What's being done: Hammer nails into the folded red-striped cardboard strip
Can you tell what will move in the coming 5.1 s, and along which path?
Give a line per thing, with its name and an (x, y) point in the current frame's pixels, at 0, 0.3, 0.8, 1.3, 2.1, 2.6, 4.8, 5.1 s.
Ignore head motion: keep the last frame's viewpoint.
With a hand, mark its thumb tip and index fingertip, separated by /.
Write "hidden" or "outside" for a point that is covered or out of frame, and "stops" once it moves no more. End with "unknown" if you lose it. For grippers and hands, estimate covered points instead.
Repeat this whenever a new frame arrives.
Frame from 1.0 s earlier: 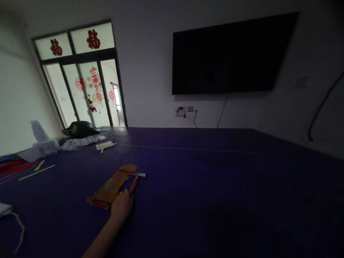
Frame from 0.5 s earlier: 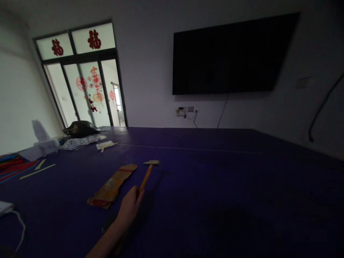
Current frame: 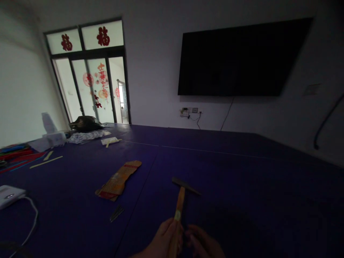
wooden-handled hammer: (178, 214) (171, 213) (191, 202) (254, 220) (251, 223) (247, 222) (253, 232) (253, 232)
red-striped cardboard strip: (118, 180) (118, 180) (118, 180) (118, 180) (118, 180) (118, 180) (127, 168) (171, 181)
left hand: (175, 218)/(181, 227) (174, 219)/(181, 220) (175, 220)/(182, 229) (181, 228)/(183, 235) (184, 236)/(183, 242) (185, 240)/(184, 243) (130, 179)/(127, 175) (165, 199)/(163, 184)

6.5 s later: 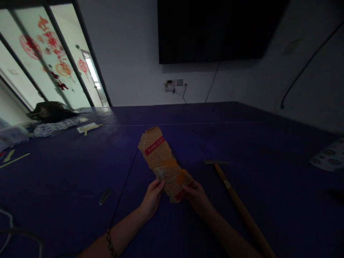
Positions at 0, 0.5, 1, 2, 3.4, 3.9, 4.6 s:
red-striped cardboard strip: (164, 166) (163, 178) (160, 174) (170, 182) (168, 183) (169, 183) (172, 182)
left hand: (165, 181)/(168, 178) (166, 185)/(164, 188) (166, 182)/(167, 182) (171, 200)/(175, 185) (170, 198)/(176, 186) (166, 190)/(171, 187) (165, 190)/(171, 182)
right hand: (182, 187)/(180, 176) (189, 188)/(183, 179) (188, 179)/(184, 171) (193, 178)/(191, 178) (189, 181)/(185, 172) (187, 180)/(186, 172) (176, 197)/(171, 193)

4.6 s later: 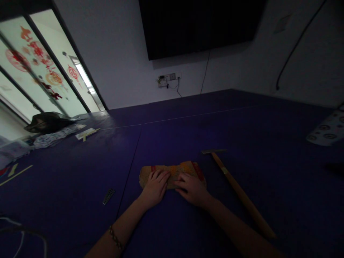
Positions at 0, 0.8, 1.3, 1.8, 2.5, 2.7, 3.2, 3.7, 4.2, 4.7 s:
left hand: (166, 184)/(171, 176) (117, 208)/(124, 198) (111, 215)/(117, 201) (110, 215)/(116, 202) (108, 220)/(116, 212) (109, 219)/(116, 211) (110, 215)/(113, 215) (117, 209)/(119, 213) (180, 167)/(180, 168) (190, 172)/(189, 174)
right hand: (178, 189)/(173, 186) (176, 188)/(171, 184) (177, 188)/(171, 183) (177, 188)/(171, 183) (177, 189)/(171, 184) (177, 188)/(171, 183) (178, 189)/(171, 184) (177, 189)/(171, 184) (178, 190)/(174, 187) (200, 179)/(195, 176)

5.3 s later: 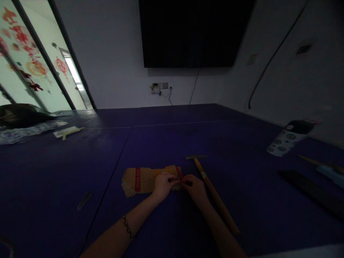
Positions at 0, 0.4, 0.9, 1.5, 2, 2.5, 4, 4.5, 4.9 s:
left hand: (179, 182)/(179, 183) (178, 183)/(179, 184) (179, 184)/(180, 183) (178, 184)/(180, 184) (180, 184)/(181, 185) (177, 183)/(180, 186) (177, 190)/(180, 178) (145, 193)/(150, 181) (141, 184)/(147, 178)

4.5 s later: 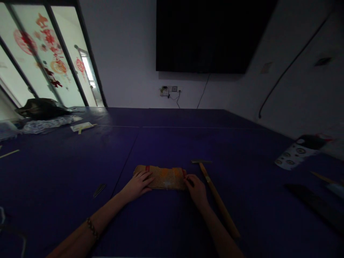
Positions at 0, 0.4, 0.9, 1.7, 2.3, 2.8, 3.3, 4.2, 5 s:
wooden-handled hammer: (209, 181) (209, 181) (209, 181) (209, 181) (209, 181) (209, 181) (209, 181) (210, 179) (198, 200)
left hand: (151, 190)/(156, 179) (147, 182)/(153, 177) (147, 175)/(152, 171) (148, 187)/(152, 182) (160, 191)/(160, 185) (186, 183)/(185, 181) stops
right hand: (185, 180)/(184, 182) (185, 179)/(183, 180) (188, 175)/(186, 176) (186, 180)/(183, 179) (182, 179)/(179, 180) (186, 183)/(180, 181) (185, 184)/(181, 184) (211, 186)/(212, 188) (195, 227)/(200, 205)

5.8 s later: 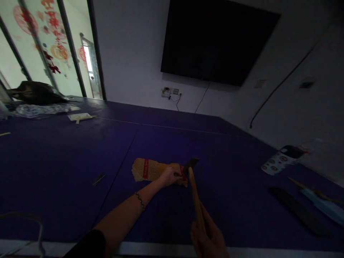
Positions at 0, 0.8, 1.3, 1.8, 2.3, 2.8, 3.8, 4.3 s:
wooden-handled hammer: (195, 195) (193, 195) (192, 194) (192, 195) (192, 194) (191, 195) (207, 199) (192, 199)
right hand: (191, 220)/(196, 203) (190, 222)/(194, 203) (189, 221)/(193, 204) (189, 219)/(194, 203) (189, 220)/(194, 203) (188, 222)/(193, 204) (199, 217)/(197, 206) (186, 213)/(185, 212)

